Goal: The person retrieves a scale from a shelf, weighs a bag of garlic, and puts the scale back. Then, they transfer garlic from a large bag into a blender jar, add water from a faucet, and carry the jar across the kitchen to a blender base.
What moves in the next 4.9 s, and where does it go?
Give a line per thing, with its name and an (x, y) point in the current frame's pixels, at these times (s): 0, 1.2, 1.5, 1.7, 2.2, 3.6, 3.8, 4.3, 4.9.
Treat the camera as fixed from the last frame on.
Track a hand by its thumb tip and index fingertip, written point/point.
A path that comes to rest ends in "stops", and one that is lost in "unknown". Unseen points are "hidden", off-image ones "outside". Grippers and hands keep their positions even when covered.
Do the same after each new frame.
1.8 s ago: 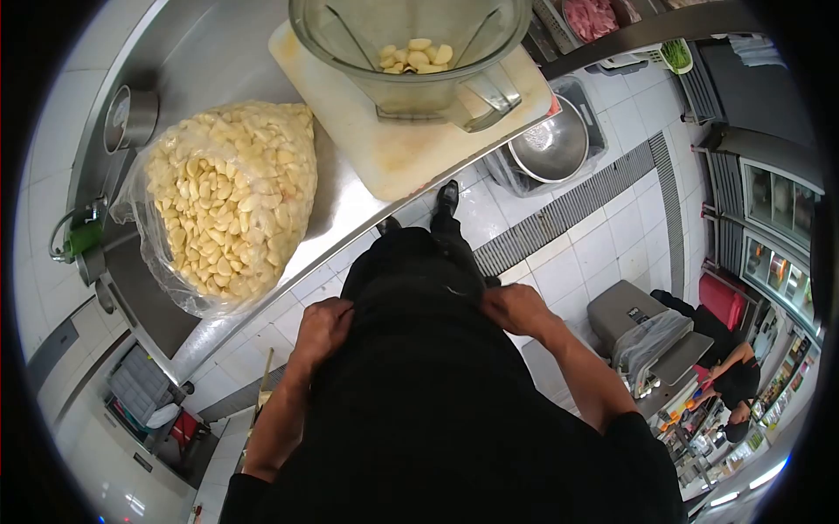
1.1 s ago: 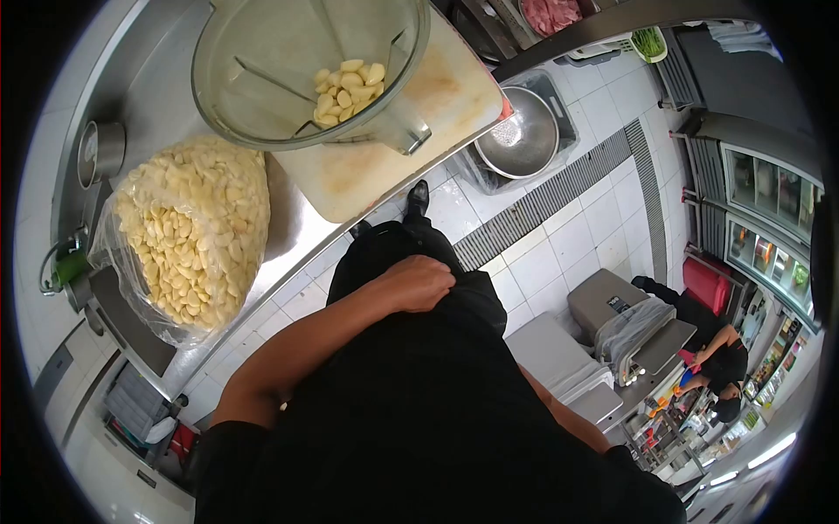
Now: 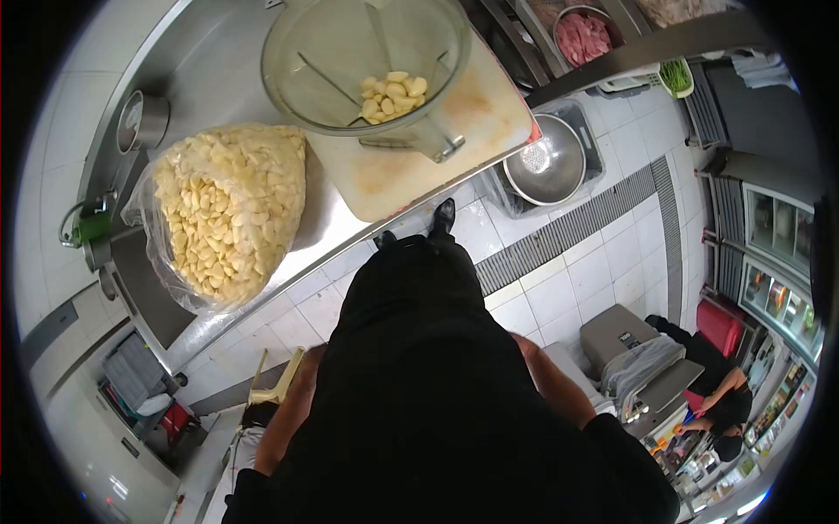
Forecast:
left hand: (328, 352)/(334, 350) (351, 405)/(355, 402) (349, 404)/(353, 400) (348, 402)/(352, 398) (346, 384)/(350, 376) (183, 199)/(171, 180) (178, 223)/(171, 201) (165, 215)/(178, 199) (162, 211)/(180, 202)
right hand: (498, 325)/(487, 334) (500, 288)/(483, 296) (506, 296)/(484, 303) (502, 294)/(483, 302) (498, 263)/(493, 267) (192, 222)/(185, 174) (223, 260)/(194, 192) (207, 271)/(176, 201) (203, 255)/(174, 207)

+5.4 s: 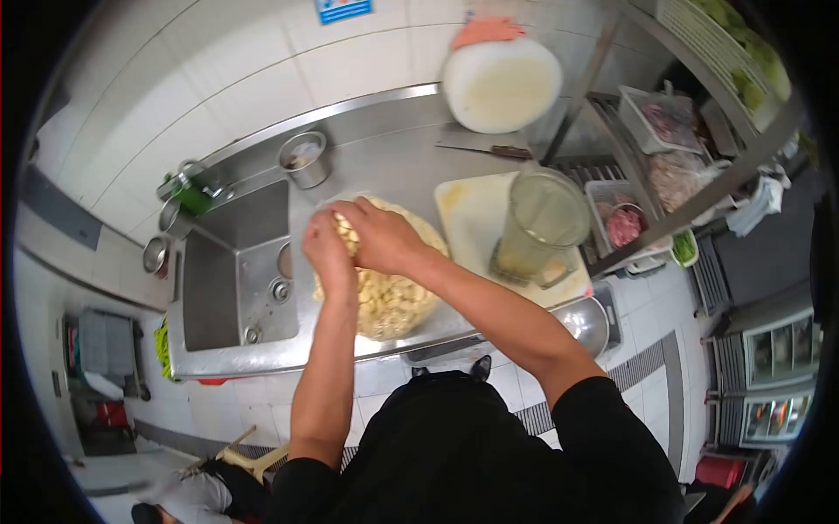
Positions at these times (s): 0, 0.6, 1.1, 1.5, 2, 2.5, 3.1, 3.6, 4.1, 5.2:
handful of garlic cloves: (346, 234) (562, 185) hidden hidden hidden hidden hidden hidden hidden hidden
handful of garlic cloves: hidden hidden hidden hidden hidden hidden (381, 274) (369, 269) (354, 256) (549, 231)
left hand: (329, 206)/(341, 205) (560, 152)/(558, 154) (567, 191)/(551, 197) (386, 337)/(376, 306) (367, 324)/(359, 325) (366, 250)/(345, 241) (372, 231)/(355, 233) (353, 227)/(362, 238) (333, 227)/(342, 226) (576, 171)/(560, 187)
right hand: (360, 251)/(342, 204) (550, 197)/(562, 153) (569, 196)/(570, 190) (451, 290)/(441, 272) (430, 282)/(435, 276) (402, 302)/(389, 244) (382, 295)/(377, 238) (380, 280)/(363, 241) (373, 258)/(345, 233) (554, 218)/(542, 187)

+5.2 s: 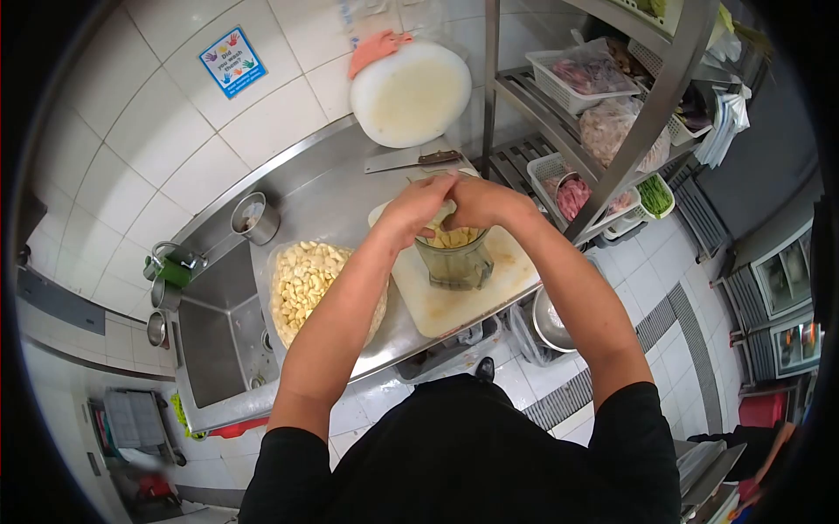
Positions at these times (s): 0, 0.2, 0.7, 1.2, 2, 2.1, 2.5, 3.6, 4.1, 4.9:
handful of garlic cloves: hidden hidden hidden hidden (310, 286) (310, 292) (308, 293) (429, 188) (445, 224) hidden
left hand: (448, 167)/(449, 186) (432, 169)/(434, 184) (291, 286)/(286, 284) (291, 263)/(282, 256) (289, 276)/(292, 276) (289, 279)/(298, 279) (288, 274)/(298, 278) (404, 164)/(414, 163) (409, 170)/(415, 173) (358, 170)/(356, 170)
right hand: (447, 219)/(431, 192) (451, 210)/(445, 212) (310, 305)/(304, 292) (305, 273)/(304, 254) (305, 305)/(306, 262) (308, 310)/(306, 267) (306, 307)/(298, 274) (420, 198)/(418, 165) (454, 179)/(449, 178) (572, 275)/(567, 276)

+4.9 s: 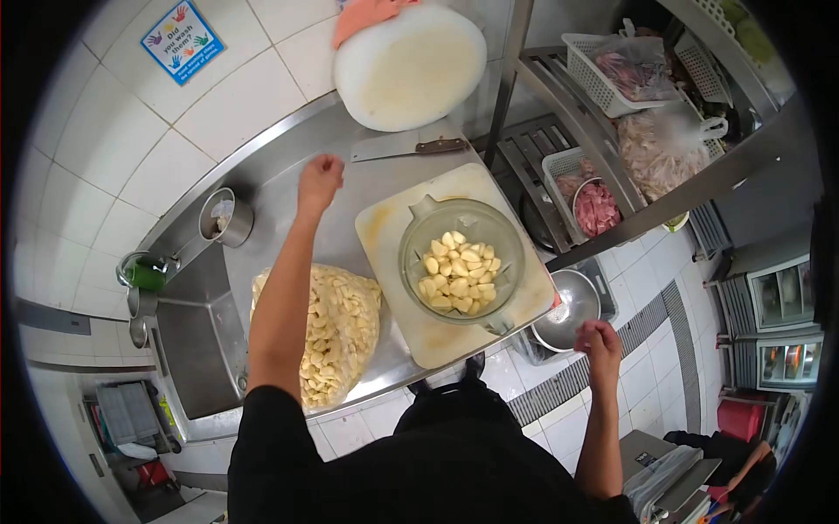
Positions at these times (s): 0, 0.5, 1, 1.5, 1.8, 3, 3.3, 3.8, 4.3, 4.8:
clear blender jar: (460, 265) (460, 265) (460, 265) (460, 265) (460, 265) (460, 265) (460, 265) (462, 275) (434, 288) (227, 303)
small handful of garlic cloves: hidden hidden hidden hidden hidden (279, 333) (320, 289) hidden hidden hidden
left hand: (342, 171)/(340, 169) (285, 319)/(276, 297) (313, 383)/(276, 334) (307, 384)/(285, 342) (311, 373)/(282, 328) (282, 341)/(274, 323) (343, 305)/(338, 282) (416, 330)/(420, 301) (176, 319)/(172, 311) (171, 275)/(168, 267)
right hand: (592, 323)/(586, 321) (393, 383)/(385, 366) (324, 379)/(291, 337) (317, 359)/(296, 339) (302, 340)/(292, 322) (548, 216)/(530, 207) (546, 278)/(527, 286) (491, 286)/(493, 306) (486, 243)/(490, 251) (169, 355)/(200, 347)

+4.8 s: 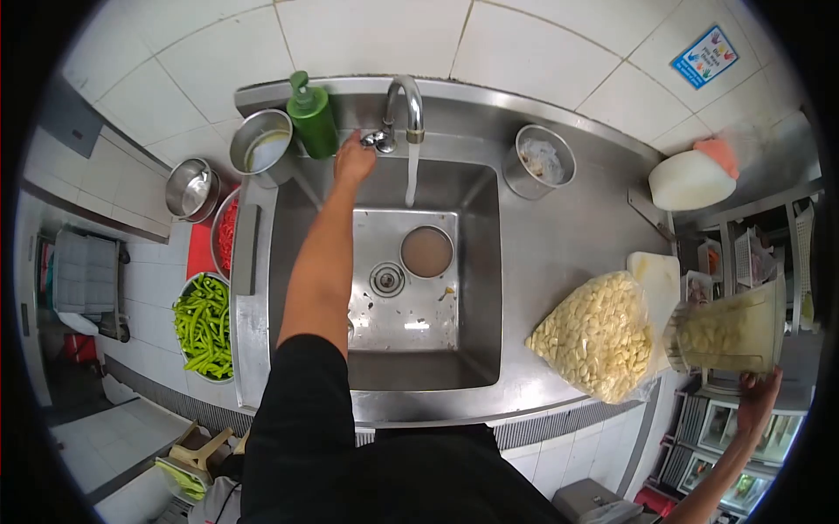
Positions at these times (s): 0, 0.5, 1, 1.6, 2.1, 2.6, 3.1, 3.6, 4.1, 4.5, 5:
clear blender jar: (728, 330) (577, 275) (415, 238) (399, 231) (399, 231) (399, 231) (402, 231) (404, 231) (401, 247) stops
small round metal bowl: (426, 252) (424, 257) (391, 326) stops
left hand: (369, 152)/(360, 136) (417, 294)/(419, 283) (392, 336)/(389, 329) (385, 249)/(395, 246) (409, 153)/(426, 159) (391, 169)/(392, 176) (378, 281)/(381, 286) (400, 311)/(399, 310) (375, 266)/(374, 260) (386, 286)/(383, 280) (354, 165)/(347, 157)
right hand: (773, 360)/(764, 358) (672, 291)/(661, 276) (443, 252)/(450, 245) (426, 222)/(426, 221) (410, 162)/(409, 164) (407, 214)/(410, 208) (422, 243)/(432, 248) (411, 253)/(416, 259) (418, 262)/(425, 268) stops

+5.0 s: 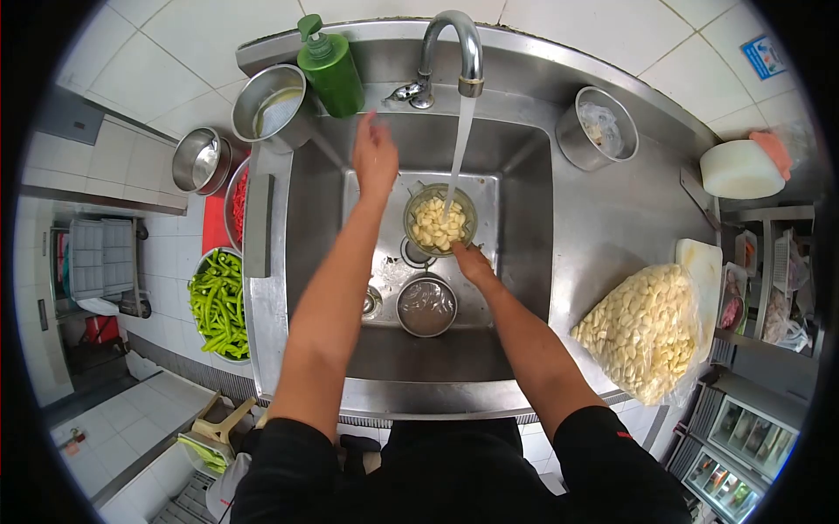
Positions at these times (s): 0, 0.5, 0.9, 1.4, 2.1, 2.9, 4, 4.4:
clear blender jar: (439, 219) (440, 219) (441, 219) (442, 219) (465, 213) (745, 419) (636, 508) (636, 523)
chrome faucet lever: (404, 93) (409, 90) (412, 89) (410, 86) (443, 81) (779, 378) hidden hidden
left hand: (384, 124)/(374, 114) (408, 87)/(397, 90) (408, 87)/(398, 90) (410, 86)/(399, 89) (404, 83)/(402, 94) (377, 231)/(373, 223) (613, 396)/(612, 396) (708, 422)/(706, 419)
right hand: (455, 238)/(462, 241) (455, 239)/(459, 242) (455, 241)/(459, 247) (457, 243)/(451, 252) (481, 247)/(472, 258) (715, 434)/(690, 425) (628, 514)/(623, 508) outside/(629, 520)

